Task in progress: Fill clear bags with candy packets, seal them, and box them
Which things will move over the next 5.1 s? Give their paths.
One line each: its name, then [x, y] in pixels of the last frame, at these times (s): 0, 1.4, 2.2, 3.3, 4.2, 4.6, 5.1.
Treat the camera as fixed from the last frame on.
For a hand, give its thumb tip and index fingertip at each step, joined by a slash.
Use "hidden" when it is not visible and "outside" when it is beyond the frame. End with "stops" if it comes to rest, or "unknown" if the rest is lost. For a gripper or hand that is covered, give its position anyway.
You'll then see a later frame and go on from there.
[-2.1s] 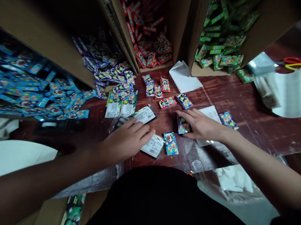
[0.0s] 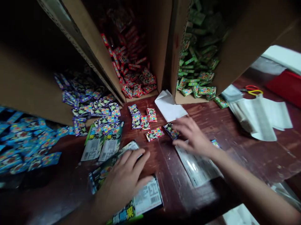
clear bag with green printed card: [134, 202] [134, 202] [134, 202] outside [126, 221] [126, 212] [100, 209]
red candy packet: [155, 133] [171, 185] [158, 183] [156, 214] [153, 205] hidden hidden
green candy packet: hidden [188, 184] [171, 199] [166, 212] [162, 203] [152, 190] hidden
left hand: [150, 175]/[150, 154] [173, 193]/[179, 166] [159, 196]/[162, 165] outside/[127, 205] outside/[132, 198] [129, 222]/[130, 190] [108, 165]/[102, 152]
right hand: [177, 142]/[175, 127] [188, 196]/[184, 167] outside outside/[150, 201] [172, 214]/[157, 193] [159, 208]/[150, 182] [154, 162]/[152, 151]

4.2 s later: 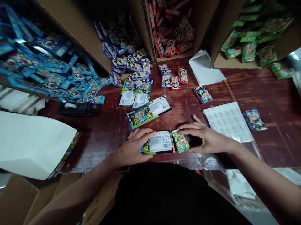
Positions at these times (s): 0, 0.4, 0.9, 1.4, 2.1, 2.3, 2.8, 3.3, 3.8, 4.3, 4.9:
clear bag with green printed card: [152, 142] [154, 136] [138, 124] stops
clear bag with green printed card: [128, 92] [128, 92] [128, 92] [130, 97] [109, 116] [141, 141] [180, 143] [184, 154] stops
green candy packet: [181, 142] [174, 132] hidden hidden hidden hidden hidden hidden hidden hidden hidden
blue candy packet: hidden hidden hidden hidden hidden hidden hidden hidden [92, 81] [175, 114] [190, 126]
purple candy packet: hidden hidden hidden hidden hidden hidden hidden hidden [136, 74] [202, 123] [208, 136]
left hand: [150, 154]/[156, 134] [152, 148]/[156, 128] [140, 106]/[134, 96] [132, 91]/[124, 85] [107, 119]/[115, 103] [137, 147]/[142, 119] [174, 136]/[175, 127] [106, 101]/[97, 94] [93, 85]/[93, 81] [172, 104]/[176, 104] [181, 122]/[203, 121]
right hand: [189, 151]/[178, 134] [178, 145]/[173, 126] [180, 111]/[179, 103] [140, 99]/[137, 93] [110, 102]/[124, 100] [140, 129]/[142, 129] [184, 135]/[185, 131] [177, 141]/[177, 133] [142, 85]/[136, 76] [199, 128]/[211, 127] [220, 144]/[202, 122]

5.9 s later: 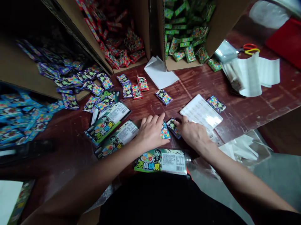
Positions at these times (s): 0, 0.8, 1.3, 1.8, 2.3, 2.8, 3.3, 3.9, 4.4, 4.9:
clear bag with green printed card: [161, 161] [161, 161] [151, 155] [147, 155] [146, 154] [145, 154] [142, 156] stops
blue candy packet: [165, 131] [163, 136] [176, 151] [166, 148] hidden hidden hidden hidden hidden hidden
purple candy packet: [174, 128] [174, 133] [186, 152] [174, 146] [167, 144] hidden hidden hidden hidden hidden
red candy packet: [136, 91] [136, 91] [136, 91] [136, 91] [136, 91] [136, 91] [135, 96] [150, 103] [168, 124] [175, 128]
green candy packet: hidden hidden hidden hidden hidden hidden hidden [187, 55] [183, 133] [197, 136]
left hand: [168, 139]/[164, 114] [170, 157]/[161, 119] [155, 165]/[149, 144] [153, 168]/[145, 144] [154, 164]/[144, 143] [153, 160]/[142, 139] [138, 96]/[138, 80] [156, 102]/[145, 98] [168, 114]/[173, 109] [179, 137]/[180, 120]
right hand: [175, 124]/[183, 124] [171, 143]/[165, 122] [183, 158]/[177, 141] [178, 158]/[167, 136] [175, 156]/[162, 138] [167, 140]/[162, 117] [165, 106]/[154, 90] [185, 59]/[191, 53] [190, 126]/[191, 130] [195, 144]/[196, 124]

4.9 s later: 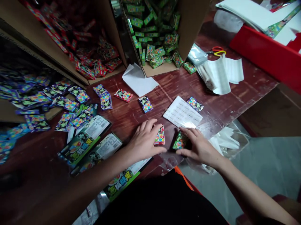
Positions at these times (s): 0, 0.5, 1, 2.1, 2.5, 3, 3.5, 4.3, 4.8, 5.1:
clear bag with green printed card: [126, 176] [126, 176] [126, 176] [134, 174] [132, 174] [132, 168] [131, 160] [135, 158] [140, 157] [143, 155]
red candy packet: [159, 135] [165, 143] [163, 149] [157, 163] [152, 162] hidden hidden hidden hidden hidden
green candy packet: [179, 141] [175, 142] [174, 148] [164, 162] [160, 158] [153, 156] [148, 146] hidden hidden hidden
left hand: [163, 145]/[162, 127] [166, 152]/[166, 131] [167, 159]/[165, 132] [145, 183]/[140, 157] [143, 183]/[140, 157] [142, 176]/[138, 152] [139, 165]/[131, 142] [118, 142]/[121, 137] [130, 135]/[134, 135] [137, 132]/[138, 134]
right hand: [178, 149]/[178, 129] [176, 153]/[172, 129] [178, 163]/[178, 147] [160, 177]/[148, 156] [168, 168]/[154, 148] [163, 164]/[147, 148] [155, 156]/[139, 138] [138, 137]/[137, 126] [144, 138]/[142, 134] [147, 131]/[148, 132]

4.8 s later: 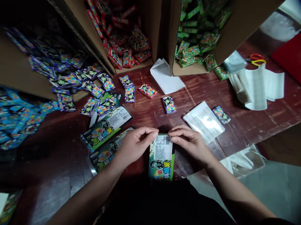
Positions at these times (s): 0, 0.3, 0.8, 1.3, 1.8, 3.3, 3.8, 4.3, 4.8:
clear bag with green printed card: [162, 157] [165, 156] [180, 158] [178, 155] [178, 156] [157, 167] [156, 171] [154, 172] [154, 167]
white sticker sheet: [204, 122] [204, 122] [204, 122] [200, 123] [197, 122] stops
left hand: [157, 134]/[159, 134] [164, 132]/[164, 134] [189, 138]/[189, 139] [188, 133]/[188, 136] [179, 138]/[180, 135] [152, 157]/[147, 141] [148, 147]/[149, 144] [148, 144]/[148, 146] [149, 150]/[148, 146]
right hand: [171, 140]/[169, 135] [175, 134]/[174, 134] [192, 114]/[183, 110] [194, 114]/[193, 117] [187, 136]/[180, 119] [168, 150]/[177, 124] [167, 150]/[176, 123] [161, 148]/[169, 120] [168, 149]/[170, 124]

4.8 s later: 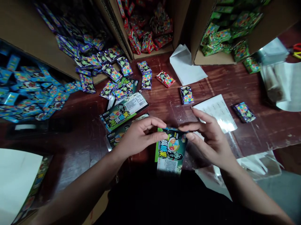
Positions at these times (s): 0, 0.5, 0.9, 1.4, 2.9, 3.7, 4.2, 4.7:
clear bag with green printed card: [120, 134] [120, 134] [126, 132] [134, 128] [126, 134] stops
clear bag with green printed card: [171, 151] [171, 151] [133, 152] [82, 159] stops
white sticker sheet: [215, 114] [215, 114] [215, 114] [215, 114] [196, 123] [197, 124] [196, 126] [194, 136]
left hand: [167, 133]/[166, 130] [169, 133]/[169, 131] [122, 134]/[122, 131] [141, 131]/[141, 126] [193, 101]/[185, 112] [196, 111]/[191, 111] [197, 110]/[189, 115] [177, 133]/[170, 107]
right hand: [188, 134]/[194, 110] [177, 133]/[178, 125] [151, 136]/[144, 124] [169, 118]/[162, 107] [215, 110]/[214, 115] [219, 115]/[217, 119] [228, 112]/[224, 106] [221, 121]/[248, 93]

